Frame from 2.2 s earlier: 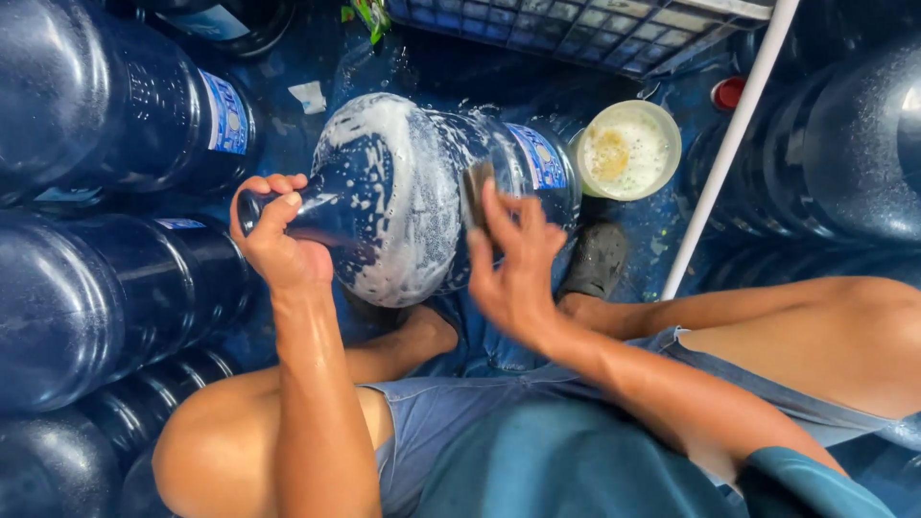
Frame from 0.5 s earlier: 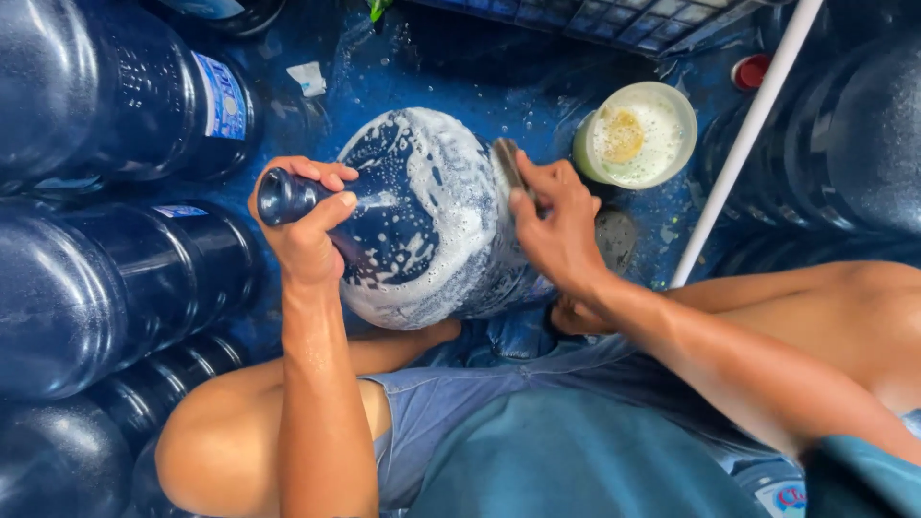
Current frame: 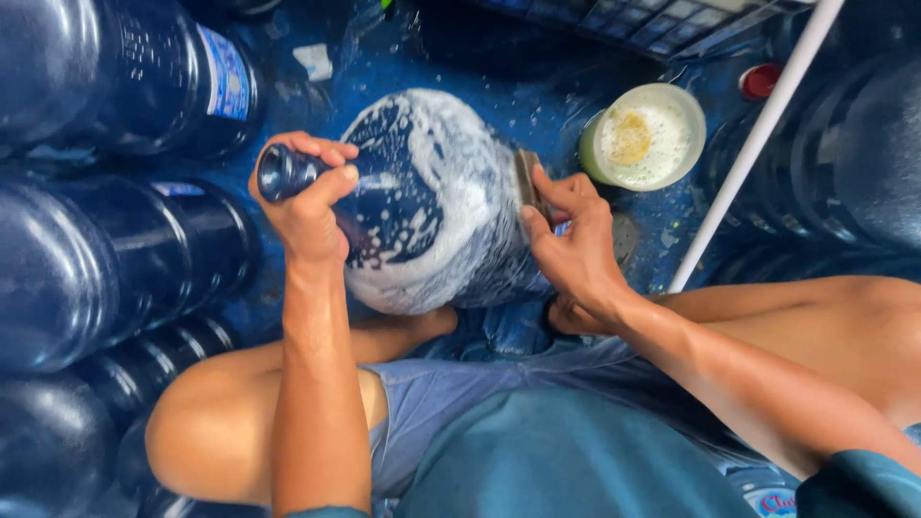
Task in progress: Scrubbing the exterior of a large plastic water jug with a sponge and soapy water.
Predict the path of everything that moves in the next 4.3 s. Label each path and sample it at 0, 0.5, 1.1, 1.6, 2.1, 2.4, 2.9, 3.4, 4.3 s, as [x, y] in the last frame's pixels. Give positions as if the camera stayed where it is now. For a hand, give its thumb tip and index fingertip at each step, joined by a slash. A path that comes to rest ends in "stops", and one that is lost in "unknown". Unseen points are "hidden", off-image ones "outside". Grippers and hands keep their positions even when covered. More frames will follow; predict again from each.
large blue plastic water jug: [435, 204] [435, 196] [427, 187] [434, 192] [439, 194] [442, 196] [444, 206] [451, 218] [459, 208]
small brown scrub brush: [527, 183] [526, 146] [485, 236] [495, 191] [484, 244] [495, 209] [500, 232] [519, 191] [630, 111]
left hand: [362, 173]/[316, 158] [339, 164]/[306, 158] [298, 161]/[267, 171] [315, 164]/[275, 176] [317, 171]/[284, 177] [325, 167]/[289, 168] [346, 178]/[306, 172] [375, 191]/[333, 182] [371, 241]/[337, 211]
right hand: [526, 214]/[530, 168] [530, 170]/[533, 126] [462, 265]/[481, 226] [482, 221]/[495, 179] [475, 276]/[496, 225] [493, 238]/[506, 186] [497, 262]/[512, 205] [524, 224]/[531, 173] [636, 135]/[633, 106]

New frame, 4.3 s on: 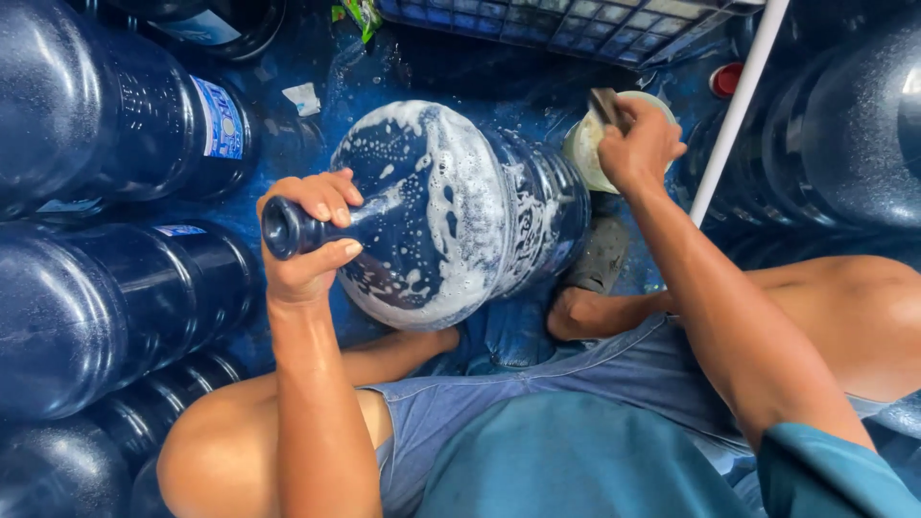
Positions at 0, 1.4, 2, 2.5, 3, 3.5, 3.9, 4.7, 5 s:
large blue plastic water jug: [439, 213] [417, 208] [420, 210] [420, 216] [420, 218] [419, 215] [419, 213] stops
small brown scrub brush: [607, 112] [509, 220] [484, 234] [480, 216] [483, 204] [475, 189] [459, 239] [507, 169] [492, 185]
left hand: [355, 249]/[320, 221] [298, 164]/[266, 171] [297, 183]/[265, 192] [314, 185]/[278, 184] [321, 189]/[284, 180] [319, 184]/[280, 173] [311, 185]/[274, 175] [345, 208]/[301, 186] [329, 161]/[274, 146]
right hand: [615, 135]/[610, 107] [498, 250]/[507, 211] [469, 259]/[477, 226] [470, 247]/[475, 206] [500, 232]/[485, 201] [487, 221]/[476, 192] [477, 266]/[454, 240] [515, 203]/[506, 172] [487, 212]/[494, 167]

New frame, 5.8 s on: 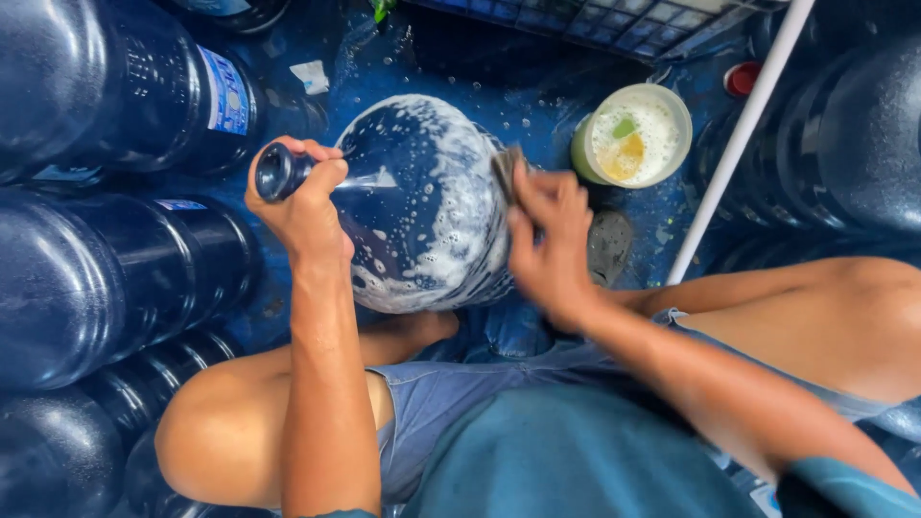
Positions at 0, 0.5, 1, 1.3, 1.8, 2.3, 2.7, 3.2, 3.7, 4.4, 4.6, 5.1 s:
large blue plastic water jug: [432, 204] [437, 205] [433, 199] [427, 165] [423, 184] [426, 189] [428, 194] [425, 187] [418, 188] [414, 182] [416, 179] [422, 181]
small brown scrub brush: [509, 177] [497, 160] [510, 143] [509, 176] [490, 223] [503, 177] [509, 151] [489, 203] [506, 164] [499, 173] [479, 227] [473, 249]
left hand: [349, 170]/[307, 153] [348, 166]/[304, 144] [349, 189]/[299, 167] [338, 119]/[266, 101] [318, 149]/[273, 141] [333, 154]/[291, 140] [332, 157]/[289, 139] [321, 148]/[276, 134] [311, 151]/[268, 138] [297, 148]/[256, 142] [293, 146]/[254, 142] [308, 150]/[268, 145]
right hand: [510, 211]/[507, 167] [509, 194]/[497, 151] [529, 172]/[511, 132] [498, 210]/[518, 151] [470, 255]/[490, 201] [508, 209]/[503, 170] [517, 177]/[513, 134] [493, 225]/[487, 200] [506, 188]/[506, 162] [502, 193]/[500, 167] [478, 245]/[471, 226] [469, 271]/[482, 220]

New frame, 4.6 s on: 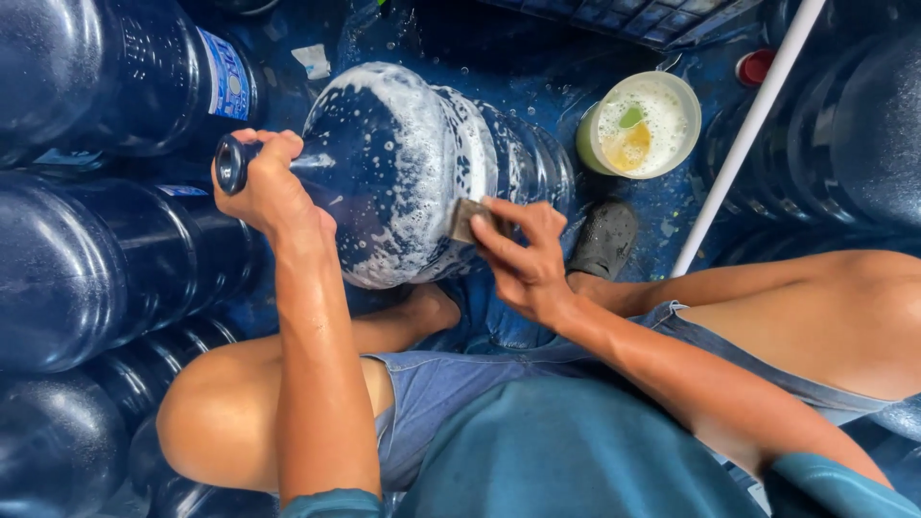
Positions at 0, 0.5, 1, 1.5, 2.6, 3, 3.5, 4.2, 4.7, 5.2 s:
large blue plastic water jug: [414, 176] [420, 178] [418, 188] [430, 184] [423, 177] [427, 182] [433, 189] [442, 174] [438, 181] [440, 189]
small brown scrub brush: [475, 223] [469, 245] [478, 234] [515, 156] [473, 236] [484, 196] [495, 173] [512, 170] [518, 189] [514, 169]
left hand: [293, 142]/[255, 139] [308, 147]/[268, 142] [305, 120]/[259, 125] [353, 161]/[304, 139] [299, 137]/[261, 140] [306, 138]/[268, 140] [322, 145]/[282, 140] [326, 129]/[276, 129] [327, 144]/[284, 138] [340, 154]/[293, 139]
right hand: [475, 241]/[467, 223] [464, 267]/[477, 216] [473, 265]/[480, 217] [526, 181]/[518, 143] [456, 259]/[473, 215] [470, 231]/[479, 184] [501, 198]/[499, 153] [506, 195]/[514, 153] [506, 217]/[518, 171] [509, 192]/[518, 153]

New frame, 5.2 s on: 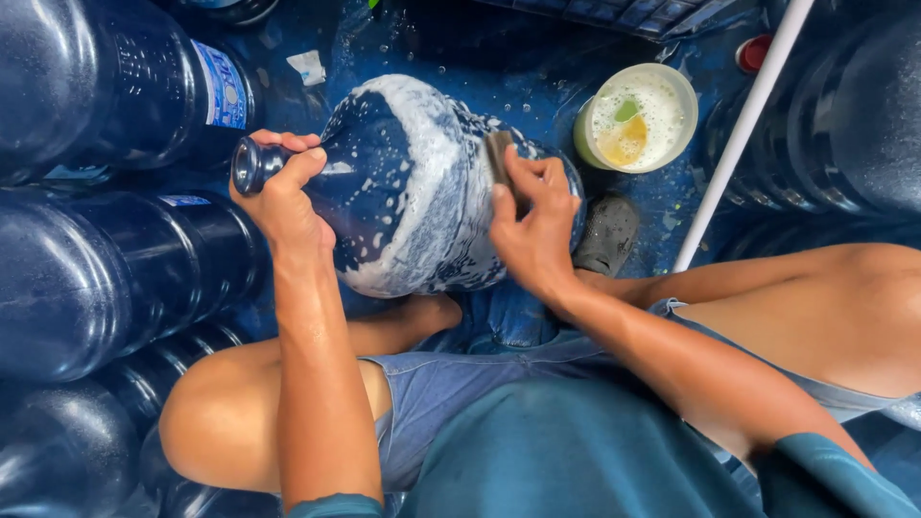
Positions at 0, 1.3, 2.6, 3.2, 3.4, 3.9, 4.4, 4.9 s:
large blue plastic water jug: [429, 189] [426, 201] [432, 197] [431, 187] [430, 189] [430, 203] [418, 184] [415, 176]
small brown scrub brush: [502, 165] [493, 188] [494, 123] [518, 172] [517, 185] [520, 178] [516, 147] [471, 200]
left hand: [327, 156]/[279, 143] [324, 149]/[284, 141] [364, 171]/[315, 149] [334, 161]/[287, 144] [333, 169]/[286, 148] [337, 148]/[291, 135] [313, 157]/[264, 139] [293, 153]/[246, 133]
right hand: [498, 189]/[505, 149] [487, 213]/[491, 172] [505, 140]/[501, 111] [520, 192]/[521, 155] [517, 208]/[519, 172] [521, 197]/[528, 164] [528, 168]/[516, 135] [496, 215]/[465, 196]

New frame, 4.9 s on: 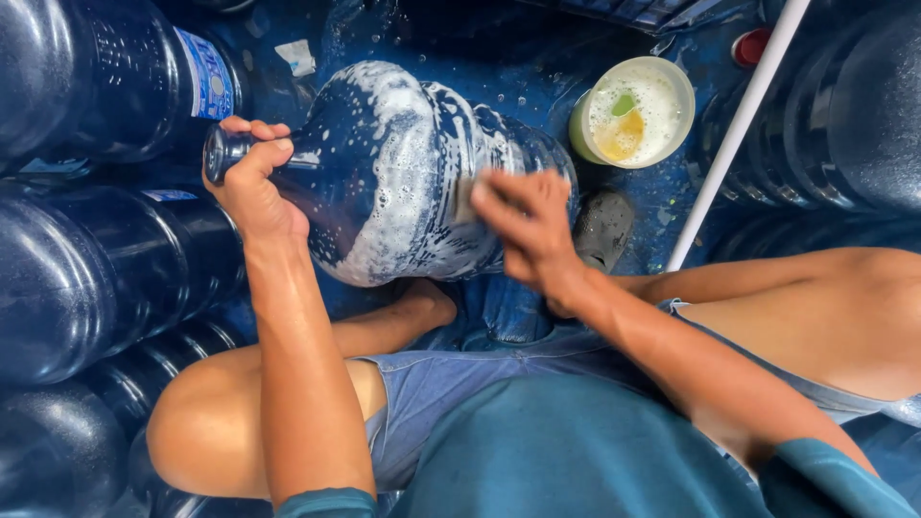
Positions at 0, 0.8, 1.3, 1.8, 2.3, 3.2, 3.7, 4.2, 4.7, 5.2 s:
large blue plastic water jug: [414, 176] [417, 177] [409, 185] [410, 183] [417, 185] [429, 191] [434, 188] [425, 180] [410, 185] [407, 181]
small brown scrub brush: [472, 200] [486, 187] [509, 162] [498, 214] [511, 177] [453, 87] [502, 114] [505, 153] [504, 204] [509, 178]
left hand: [291, 152]/[244, 131] [294, 131]/[241, 115] [281, 142]/[241, 139] [282, 150]/[239, 147] [300, 149]/[249, 146] [327, 155]/[291, 144] [354, 168]/[305, 150] [337, 136]/[272, 103] [270, 137]/[228, 143] [264, 151]/[228, 158]
right hand: [496, 216]/[465, 196] [498, 205]/[480, 181] [531, 182]/[509, 160] [486, 234]/[496, 198] [504, 200]/[510, 159] [468, 89]/[460, 84] [519, 131]/[505, 91] [518, 179]/[503, 141] [512, 222]/[497, 201] [511, 201]/[505, 174]

